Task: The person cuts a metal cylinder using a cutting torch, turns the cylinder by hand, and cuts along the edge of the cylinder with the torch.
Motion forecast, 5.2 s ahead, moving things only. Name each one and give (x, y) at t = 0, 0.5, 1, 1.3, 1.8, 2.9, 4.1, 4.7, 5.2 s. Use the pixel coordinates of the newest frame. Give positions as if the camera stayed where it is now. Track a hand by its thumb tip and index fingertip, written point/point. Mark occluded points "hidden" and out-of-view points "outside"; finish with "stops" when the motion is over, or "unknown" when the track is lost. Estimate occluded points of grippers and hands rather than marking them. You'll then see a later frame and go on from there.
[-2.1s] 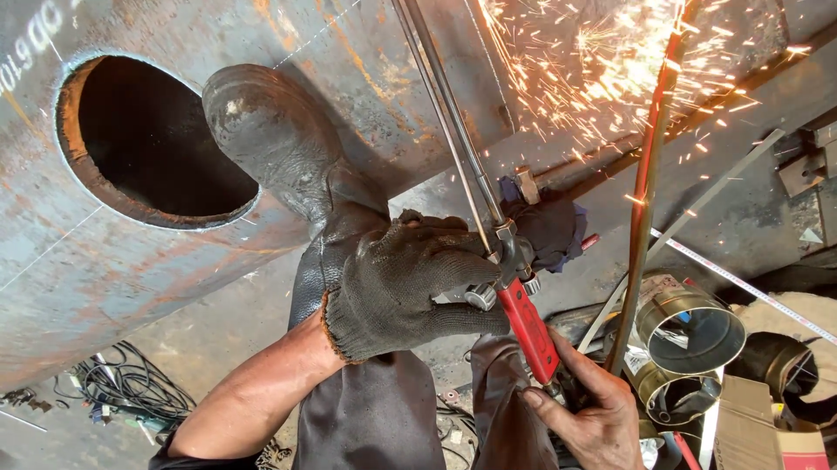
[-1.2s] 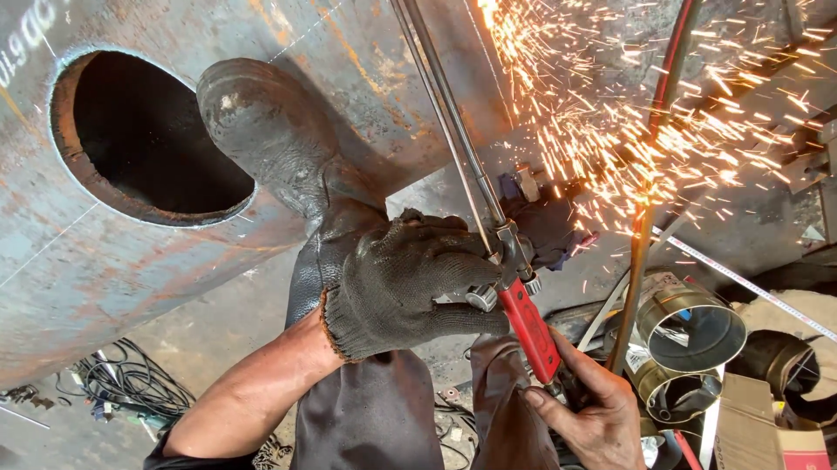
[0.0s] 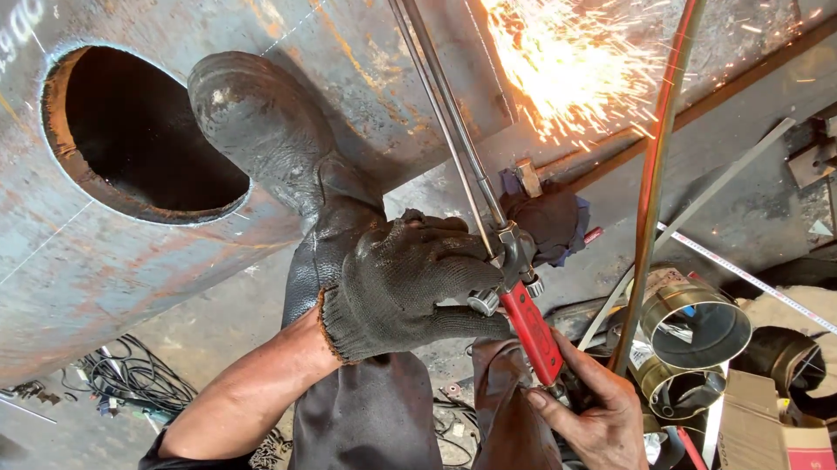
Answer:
left hand: (502, 332)/(498, 272) (498, 336)/(502, 278) (497, 336)/(503, 279) (500, 339)/(504, 279) (503, 339)/(509, 282) (502, 347)/(513, 287) (503, 347)/(515, 291) stops

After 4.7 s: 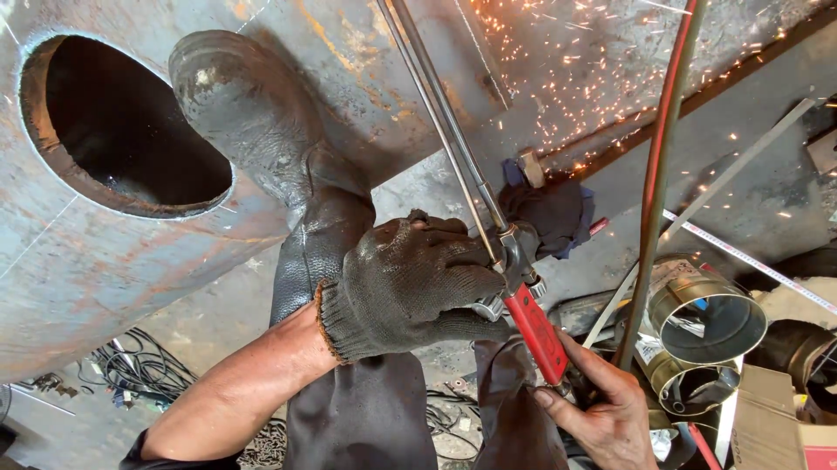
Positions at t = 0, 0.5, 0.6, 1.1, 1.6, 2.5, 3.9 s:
cutting torch with red handle: (513, 261) (516, 261) (515, 261) (543, 323) (592, 344) (679, 216) (685, 249)
dark cloth: (553, 214) (553, 214) (553, 214) (553, 214) (553, 214) (551, 216) (709, 330)
red and green gas hose: (657, 176) (657, 176) (657, 176) (657, 176) (657, 176) (681, 280) (711, 292)
left hand: (489, 341)/(501, 282) (492, 337)/(506, 283) (494, 335)/(505, 284) (537, 395)/(554, 358) (632, 409)/(636, 358) (675, 203)/(668, 199) (685, 256)/(699, 242)
right hand: (539, 396)/(558, 335) (542, 394)/(559, 334) (542, 392)/(559, 332) (583, 428)/(613, 371) (614, 421)/(648, 381) (556, 234)/(592, 222) (758, 370)/(772, 381)

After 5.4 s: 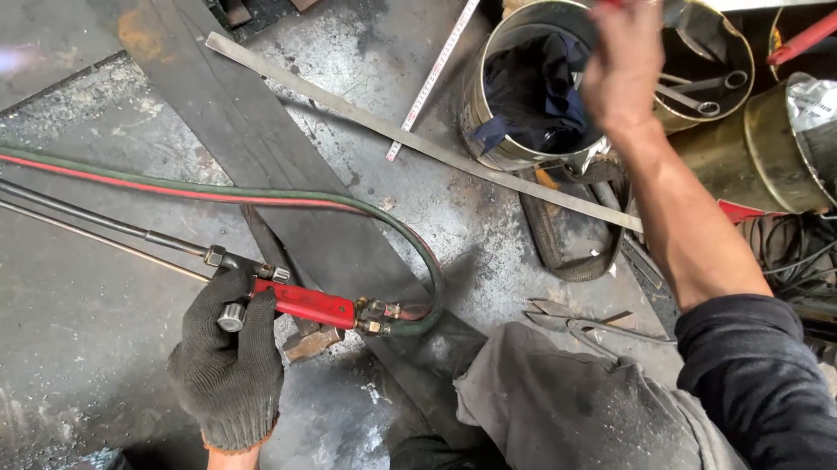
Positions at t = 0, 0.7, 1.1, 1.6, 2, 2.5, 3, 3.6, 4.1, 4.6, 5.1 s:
cutting torch with red handle: (242, 277) (232, 320) outside outside outside outside outside outside outside outside outside
red and green gas hose: (249, 196) outside hidden hidden hidden hidden hidden hidden hidden hidden hidden
left hand: (263, 297)/(236, 277) (253, 351)/(236, 302) outside outside outside outside outside outside outside outside outside
right hand: (604, 41)/(597, 13) (415, 291)/(384, 222) (312, 430)/(246, 406) outside outside outside outside outside outside outside outside

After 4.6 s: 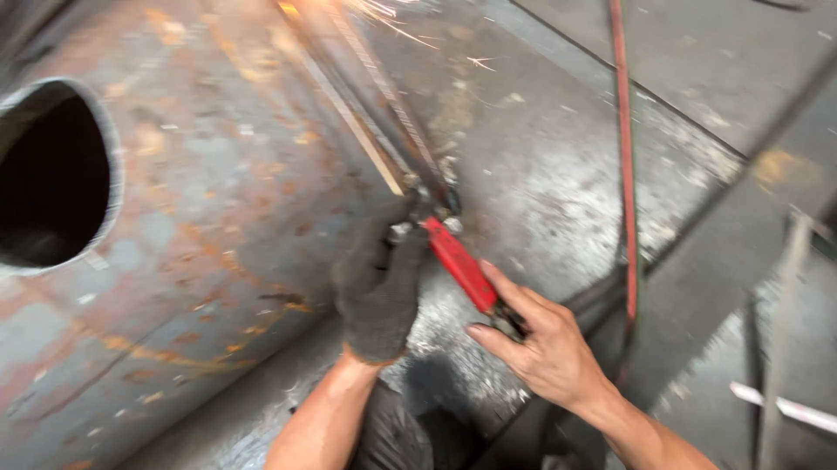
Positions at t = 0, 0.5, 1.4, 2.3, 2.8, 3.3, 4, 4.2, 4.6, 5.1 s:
cutting torch with red handle: (424, 211) (421, 207) (422, 209) (424, 211) (424, 210) (425, 211) (426, 215) (424, 220) (419, 234) (366, 327)
left hand: (416, 232)/(406, 199) (413, 231)/(400, 195) (418, 231)/(403, 198) (425, 235)/(405, 203) (425, 234)/(402, 201) (427, 237)/(404, 203) (430, 241)/(407, 207) (425, 244)/(408, 218) (416, 261)/(395, 234) (418, 281)/(400, 257)
right hand: (471, 336)/(485, 259) (470, 334)/(482, 260) (470, 336)/(482, 263) (472, 339)/(484, 266) (473, 339)/(484, 267) (476, 339)/(486, 268) (476, 344)/(486, 269) (478, 347)/(488, 273) (480, 371)/(496, 281) (540, 332)/(547, 276)

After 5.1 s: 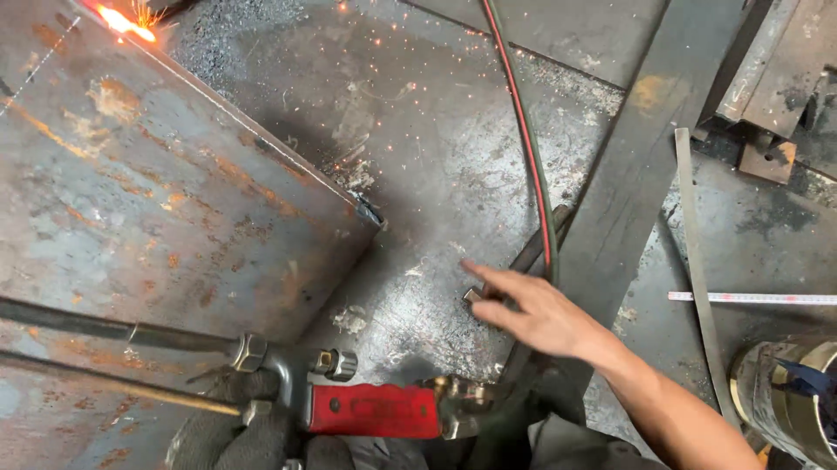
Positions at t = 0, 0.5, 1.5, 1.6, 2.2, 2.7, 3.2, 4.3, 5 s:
cutting torch with red handle: (290, 392) (221, 412) (367, 285) (340, 272) (325, 249) (326, 243) (326, 240) stops
red and green gas hose: (534, 170) (586, 203) (619, 320) stops
left hand: (336, 322)/(307, 304) (352, 321)/(325, 298) (386, 336)/(360, 305) (355, 319)/(327, 291) (321, 281)/(291, 245) (324, 273)/(294, 240) (329, 268)/(297, 237) (333, 264)/(302, 235) (337, 263)/(303, 234)
right hand: (483, 320)/(476, 263) (591, 211)/(585, 215) (444, 398)/(430, 311) (426, 388)/(414, 316) (411, 353)/(407, 282) (410, 348)/(405, 279) (411, 345)/(406, 277) (414, 343)/(408, 275) (415, 337)/(410, 272)

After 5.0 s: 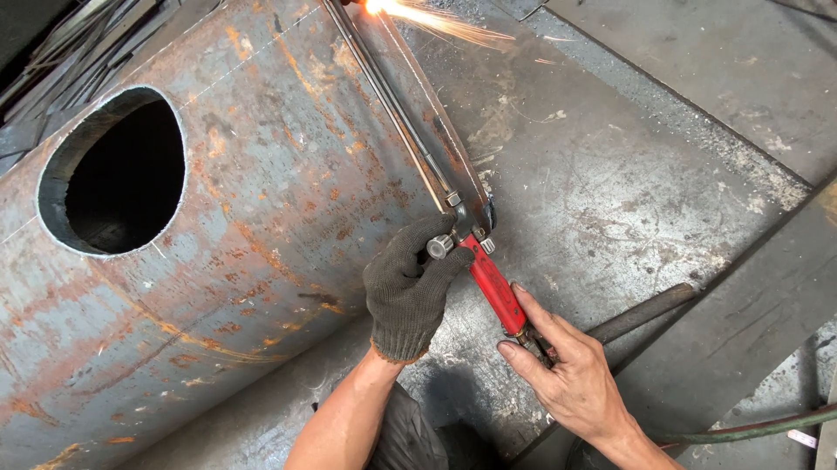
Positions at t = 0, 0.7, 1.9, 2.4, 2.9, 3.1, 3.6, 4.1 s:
left hand: (466, 254)/(447, 218) (470, 256)/(451, 218) (473, 257)/(454, 222) (474, 258)/(454, 224) (474, 261)/(454, 226) (475, 261)/(455, 226) (478, 264)/(455, 228) (479, 266)/(455, 229)

